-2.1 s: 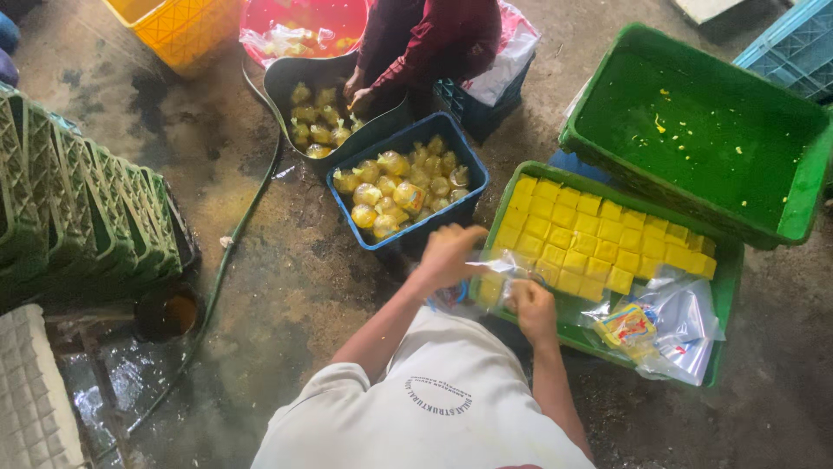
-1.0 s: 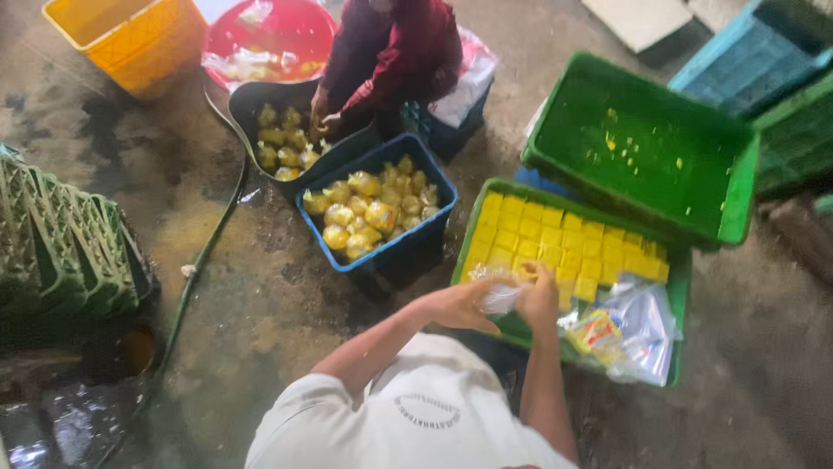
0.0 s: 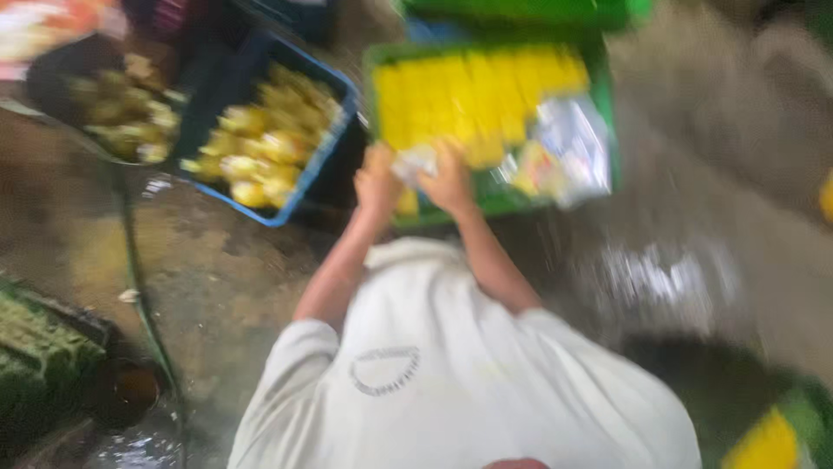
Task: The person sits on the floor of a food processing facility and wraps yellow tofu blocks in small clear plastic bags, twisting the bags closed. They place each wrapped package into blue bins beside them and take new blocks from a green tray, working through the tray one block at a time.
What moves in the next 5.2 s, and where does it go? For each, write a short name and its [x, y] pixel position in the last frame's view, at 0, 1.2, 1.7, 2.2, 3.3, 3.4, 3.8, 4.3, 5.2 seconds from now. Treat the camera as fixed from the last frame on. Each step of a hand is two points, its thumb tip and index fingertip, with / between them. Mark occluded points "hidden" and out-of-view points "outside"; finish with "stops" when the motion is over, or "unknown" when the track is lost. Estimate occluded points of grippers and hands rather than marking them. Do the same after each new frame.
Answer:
clear printed plastic bag: [414, 164] [292, 317] [294, 294] [305, 293] [278, 249] [287, 226] [390, 142] [421, 152] [416, 152]
yellow tofu block: hidden hidden hidden [476, 135] [453, 115] [444, 115] [464, 137] [473, 133] hidden
yellow tofu block: hidden hidden hidden [455, 139] [445, 139] [437, 142] [460, 166] [466, 172] [466, 172]
left hand: [392, 170]/[388, 148] [285, 320]/[274, 317] [292, 297]/[275, 294] [300, 297]/[287, 295] [280, 246]/[273, 249] [287, 227]/[280, 228] [383, 154]/[373, 144] [410, 151]/[394, 149] [417, 150]/[411, 146]
right hand: [425, 169]/[434, 147] [554, 99]/[587, 69] [479, 106]/[507, 103] [493, 98]/[513, 88] [440, 102]/[463, 97] [431, 107]/[453, 96] [457, 124]/[472, 111] [456, 129]/[459, 115] [429, 146]/[431, 137]

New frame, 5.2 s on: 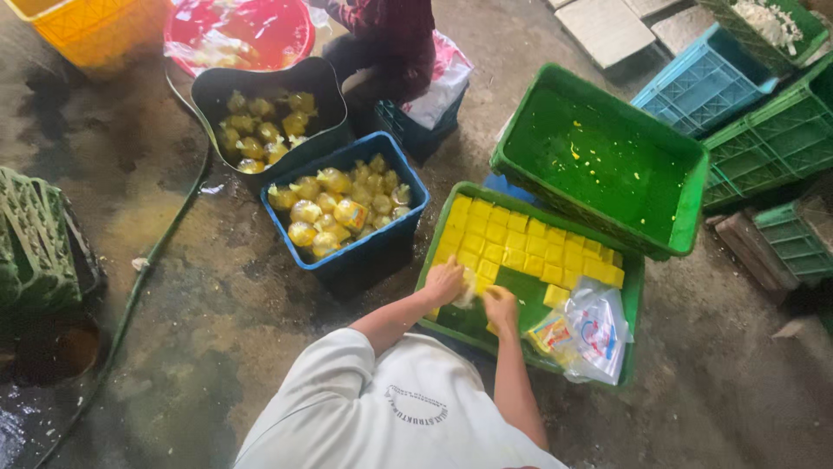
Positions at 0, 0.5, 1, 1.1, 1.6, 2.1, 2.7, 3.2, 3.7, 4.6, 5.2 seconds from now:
clear printed plastic bag: [462, 287] [465, 280] [465, 276] [463, 278] [470, 277] [473, 262] [473, 269] [461, 270] [447, 296] [533, 339] [541, 335]
clear printed plastic bag: hidden hidden hidden hidden hidden hidden hidden hidden hidden [572, 359] [519, 315]
yellow tofu block: [495, 326] [500, 315] [476, 280] [475, 283] hidden hidden hidden hidden hidden hidden hidden
yellow tofu block: hidden hidden hidden hidden hidden [479, 286] [477, 287] [476, 263] hidden hidden hidden
left hand: [463, 286]/[460, 280] [464, 289]/[452, 266] [472, 267]/[473, 254] [477, 269]/[473, 253] [486, 276]/[481, 263] [473, 262]/[458, 254] [471, 264]/[453, 258] [466, 259]/[456, 255] [460, 277]/[453, 273] [528, 364]/[533, 361] [494, 309]/[498, 299]
right hand: [476, 288]/[480, 282] [496, 301]/[503, 296] [463, 276]/[477, 267] [461, 281]/[476, 266] [485, 269]/[486, 263] [493, 255]/[495, 249] [479, 274]/[486, 280] [461, 263]/[462, 250] [443, 307]/[450, 284] [594, 366]/[589, 367] [509, 327]/[512, 322]

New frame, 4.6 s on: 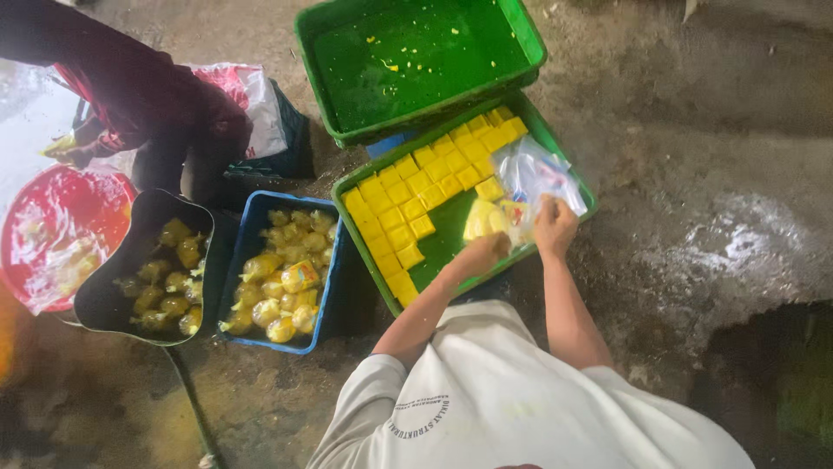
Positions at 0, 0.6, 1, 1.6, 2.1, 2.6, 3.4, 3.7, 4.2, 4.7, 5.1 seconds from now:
clear printed plastic bag: [523, 208] [454, 221] [425, 222] [350, 260] [361, 298] [387, 281] [277, 333] [303, 306] [320, 333] [334, 355] [350, 364]
yellow tofu block: hidden hidden hidden hidden hidden [437, 186] [411, 215] [404, 224] stops
left hand: [498, 245]/[501, 238] [434, 235]/[430, 225] [409, 249]/[405, 230] [349, 278]/[332, 261] [356, 296]/[338, 280] [373, 286]/[357, 275] [274, 341]/[261, 330] [304, 318]/[292, 310] [276, 380]/[239, 369] [339, 355]/[334, 354] [353, 365]/[345, 364]
right hand: [541, 197]/[540, 201] [456, 237]/[454, 231] [437, 214]/[433, 204] [372, 252]/[353, 237] [373, 291]/[356, 269] [387, 292]/[384, 279] [391, 211]/[410, 190] [343, 207]/[328, 194] [310, 466]/[263, 457] [403, 386]/[363, 357] [442, 364]/[405, 329]

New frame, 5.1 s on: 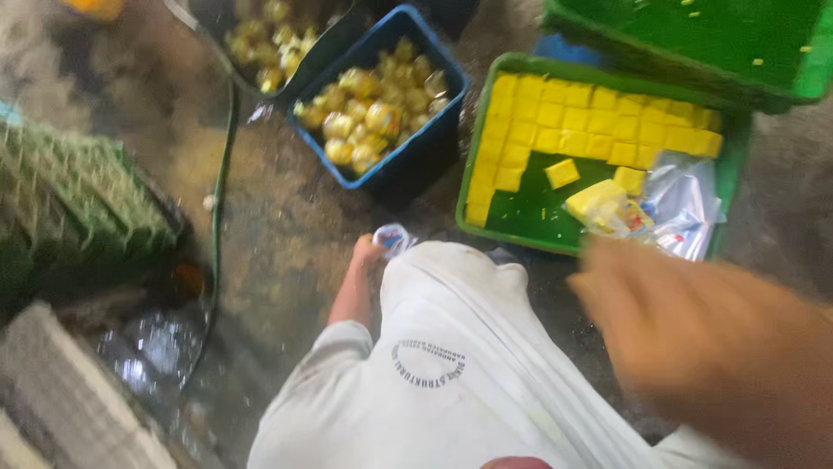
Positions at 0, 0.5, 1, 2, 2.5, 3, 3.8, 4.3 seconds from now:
clear printed plastic bag: [392, 240] [377, 269] [367, 273] [431, 170] [513, 199] [529, 212] [529, 207] [530, 204]
yellow tofu block: [562, 173] [568, 184] [594, 163] stops
yellow tofu block: [509, 179] [509, 179] [509, 148] [470, 130] [548, 166] [544, 201] hidden hidden
yellow tofu block: hidden hidden hidden [492, 172] [492, 172] [492, 172] [492, 164] [524, 154]
left hand: [395, 243]/[387, 237] [386, 264]/[383, 261] [370, 269]/[363, 271] [429, 167]/[423, 168] [509, 206]/[501, 185] [534, 197]/[526, 201] [550, 204]/[539, 188] [534, 204]/[527, 188]
right hand: [589, 344]/[584, 289] [540, 193]/[546, 173] [494, 136]/[536, 130] [464, 124]/[471, 121] [532, 172]/[549, 155] [531, 206]/[539, 197] [482, 173]/[493, 131] [508, 151]/[515, 132]

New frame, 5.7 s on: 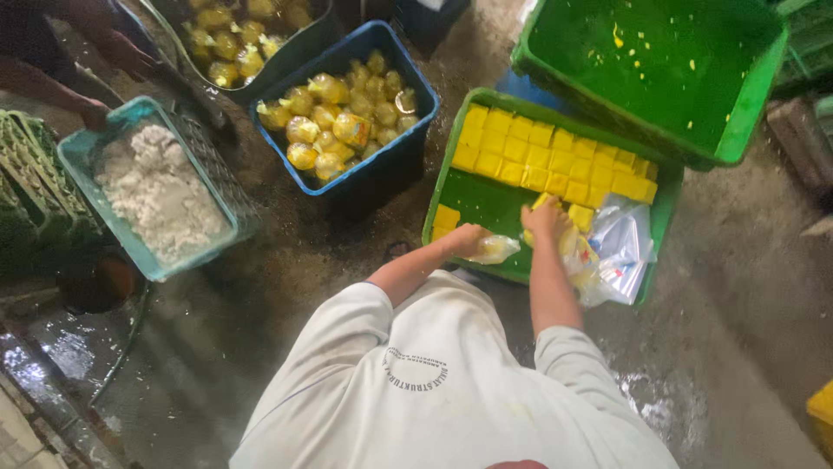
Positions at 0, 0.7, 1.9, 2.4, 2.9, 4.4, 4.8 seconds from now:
clear printed plastic bag: [493, 249] [489, 267] [517, 262] stops
clear empty plastic bag: hidden hidden [622, 252] [625, 238] [504, 217] [654, 256] [654, 256]
labelled tofu package: hidden hidden [418, 17] [418, 17] [418, 17] [549, 227] [527, 234]
yellow tofu block: [544, 206] [502, 266] hidden hidden hidden hidden hidden
left hand: [491, 255]/[496, 242] [477, 252]/[473, 250] [480, 265]/[478, 242] [489, 250]/[489, 246] [503, 206]/[484, 207] [508, 190]/[506, 188] [499, 225]/[496, 207]
right hand: [525, 197]/[564, 186] [503, 269]/[499, 254] [620, 254]/[629, 259] [569, 259]/[583, 260] [526, 236]/[529, 225] [549, 209]/[522, 187] [516, 209]/[519, 211]

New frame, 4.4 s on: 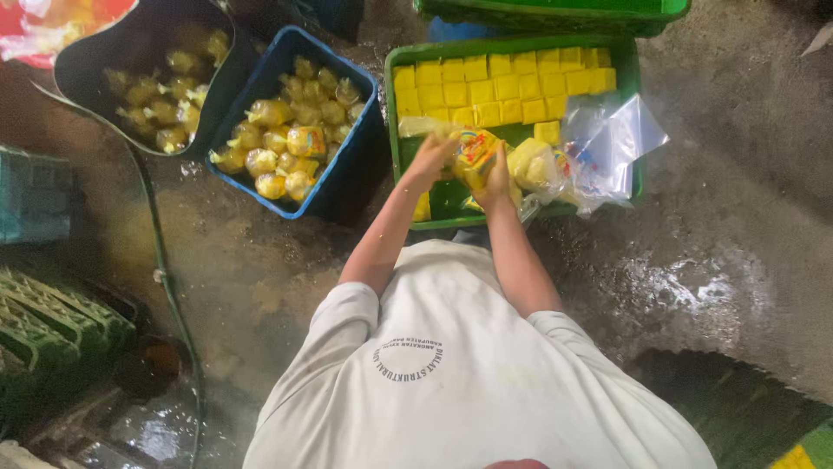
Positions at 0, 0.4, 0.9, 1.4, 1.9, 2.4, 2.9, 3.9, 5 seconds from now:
clear printed plastic bag: [540, 167] [540, 167] [540, 167] [540, 167] [540, 167] [540, 167] [542, 167] [551, 165] [337, 72]
clear printed plastic bag: [501, 199] [501, 199] [501, 199] [501, 199] [501, 199] [501, 199] [501, 199] [501, 199] [353, 123]
labelled tofu package: [474, 151] [458, 166] [466, 163] [465, 167] [378, 165] [363, 180] [348, 209] hidden hidden
left hand: [458, 132]/[458, 131] [465, 169]/[458, 154] [458, 180]/[445, 171] [454, 166]/[452, 166] [455, 163]/[443, 120] [367, 185]/[358, 174] [350, 195]/[339, 194] [370, 286]/[362, 291] [245, 315]/[252, 322]
right hand: [504, 133]/[471, 124] [474, 147]/[479, 148] [479, 146]/[480, 150] [497, 143]/[496, 147] [472, 128]/[475, 124] [369, 186]/[366, 161] [535, 191]/[548, 194] [545, 159]/[606, 159] [400, 35]/[404, 35]

